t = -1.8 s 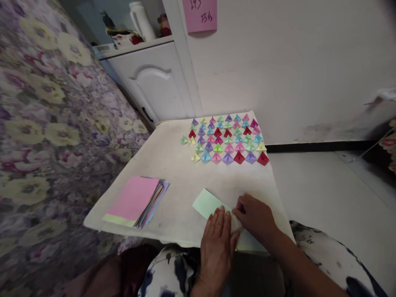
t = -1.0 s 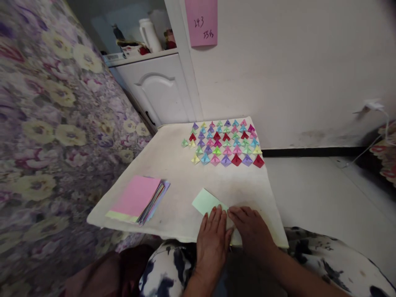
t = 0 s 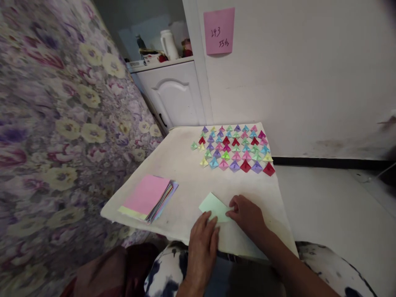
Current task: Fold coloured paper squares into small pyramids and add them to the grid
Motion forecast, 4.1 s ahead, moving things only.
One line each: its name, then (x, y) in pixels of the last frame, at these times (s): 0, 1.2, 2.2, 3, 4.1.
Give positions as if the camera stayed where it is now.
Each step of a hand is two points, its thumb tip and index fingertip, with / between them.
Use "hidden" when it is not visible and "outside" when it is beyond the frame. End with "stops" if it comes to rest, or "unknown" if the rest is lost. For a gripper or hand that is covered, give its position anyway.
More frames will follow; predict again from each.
light green origami paper: (217, 209) (215, 206) (221, 201) (223, 211) (232, 219)
left hand: (215, 231)/(217, 218) (220, 214)/(214, 200) (212, 199)/(215, 195) (216, 202)/(216, 197) (221, 218)/(224, 215)

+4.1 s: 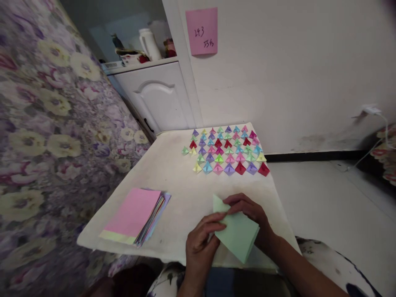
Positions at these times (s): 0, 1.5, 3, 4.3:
light green origami paper: (236, 232) (220, 212) (222, 219) (217, 210)
left hand: (223, 232)/(226, 229) (219, 233)/(218, 227) (230, 228)/(228, 222) (224, 219)/(222, 211)
right hand: (232, 217)/(229, 217) (235, 218)/(243, 222) (231, 222)/(231, 221) (238, 207)/(237, 200)

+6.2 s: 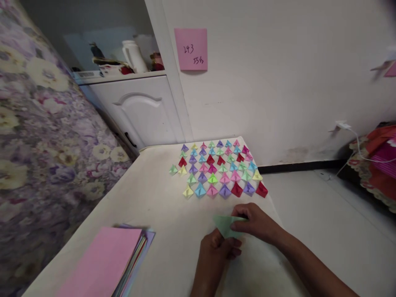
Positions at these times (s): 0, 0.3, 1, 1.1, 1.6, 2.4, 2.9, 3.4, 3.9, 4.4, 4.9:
light green origami paper: (226, 225) (223, 229) (217, 227) (216, 228) (213, 229) (214, 231) (214, 228) (216, 225) (219, 225) (226, 225) (229, 236)
left hand: (235, 239)/(237, 235) (234, 238)/(235, 237) (223, 231)/(224, 224) (224, 231)/(224, 225) (223, 231)/(223, 225) (226, 232)/(227, 227) (223, 231)/(224, 225) (223, 231)/(226, 226) (222, 232)/(226, 226) (222, 243)/(230, 238) (227, 236)/(234, 249)
right hand: (234, 227)/(237, 227) (235, 232)/(234, 230) (233, 225)/(227, 221) (233, 226)/(227, 223) (231, 228)/(230, 229) (232, 230)/(223, 230) (232, 228)/(228, 226) (232, 228)/(226, 230) (231, 228)/(226, 229) (235, 234)/(228, 234) (233, 242)/(232, 244)

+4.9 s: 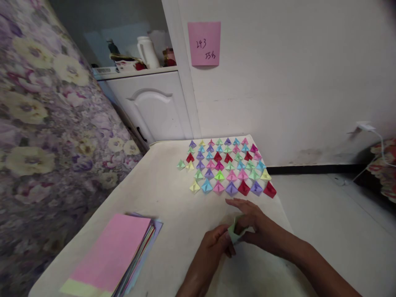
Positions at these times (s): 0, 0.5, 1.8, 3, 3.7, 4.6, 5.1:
light green origami paper: (235, 232) (238, 230) (234, 249) (234, 246) (227, 230) (223, 216) (228, 218)
left hand: (233, 231)/(240, 244) (231, 228)/(241, 233) (233, 241)/(232, 237) (231, 250)/(240, 238) (232, 235)/(231, 221) (230, 230)/(228, 221) (232, 227)/(231, 224)
right hand: (238, 237)/(238, 239) (239, 241)/(227, 215) (241, 259)/(236, 257) (247, 259)/(234, 252) (239, 232)/(226, 212) (232, 227)/(228, 200) (235, 226)/(231, 216)

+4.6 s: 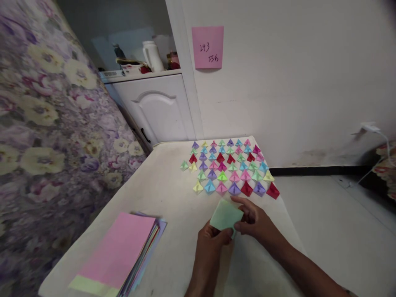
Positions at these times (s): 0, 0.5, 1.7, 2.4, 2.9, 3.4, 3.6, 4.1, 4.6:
left hand: (234, 230)/(231, 221) (236, 227)/(234, 224) (235, 227)/(233, 227) (232, 226)/(232, 224) (228, 223)/(226, 216) (233, 226)/(230, 218) stops
right hand: (235, 226)/(231, 200) (239, 225)/(234, 216) (239, 224)/(234, 211) (238, 220)/(234, 210) (240, 220)/(234, 208) (239, 222)/(237, 221) (238, 222)/(237, 221) (237, 218)/(235, 215) (240, 217)/(237, 207)

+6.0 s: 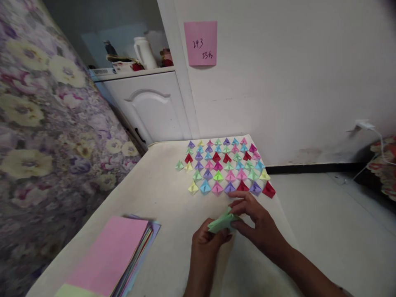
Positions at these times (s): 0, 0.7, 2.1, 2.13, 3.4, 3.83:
left hand: (228, 230)/(225, 230) (227, 228)/(230, 223) (210, 218)/(226, 220) (213, 220)/(227, 222) (221, 223)/(223, 224) (221, 224)/(222, 223)
right hand: (236, 223)/(233, 219) (233, 227)/(232, 227) (238, 230)/(229, 238) (238, 231)/(229, 238) (229, 227)/(229, 224) (228, 229)/(228, 221)

